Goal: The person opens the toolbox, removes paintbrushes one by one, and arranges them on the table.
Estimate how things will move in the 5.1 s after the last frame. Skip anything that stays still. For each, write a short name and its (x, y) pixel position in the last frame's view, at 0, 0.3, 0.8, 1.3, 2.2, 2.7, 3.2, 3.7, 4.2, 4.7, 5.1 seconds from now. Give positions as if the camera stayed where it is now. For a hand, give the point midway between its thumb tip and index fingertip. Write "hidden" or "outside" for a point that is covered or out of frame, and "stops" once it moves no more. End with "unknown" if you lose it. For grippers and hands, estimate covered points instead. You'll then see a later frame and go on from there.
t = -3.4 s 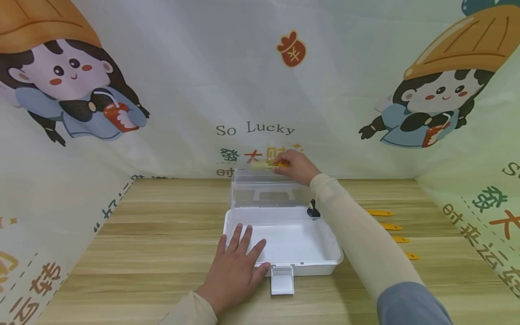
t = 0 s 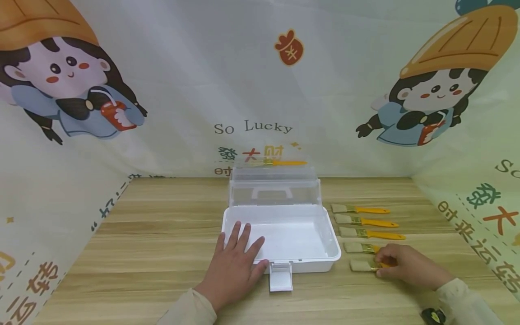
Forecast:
orange-handled paintbrush: (383, 266) (382, 267) (420, 274) stops
right hand: (360, 262) (361, 262) (357, 251) (324, 208) (268, 169) (266, 165) (266, 165) (266, 166) stops

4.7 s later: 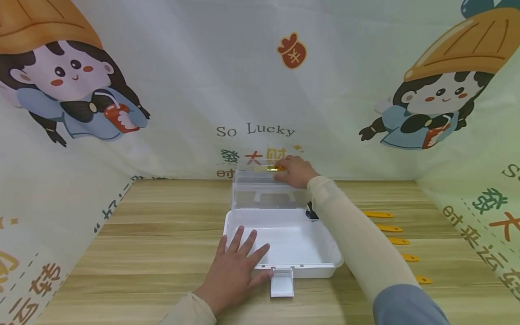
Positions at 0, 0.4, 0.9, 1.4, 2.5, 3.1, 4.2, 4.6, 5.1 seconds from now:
orange-handled paintbrush: (277, 168) (276, 168) (276, 170) (276, 170) (277, 170) (280, 168) (296, 165) (327, 183) (365, 217)
right hand: (267, 170) (267, 172) (267, 173) (267, 174) (266, 174) (267, 172) (285, 169) (312, 185) (345, 217)

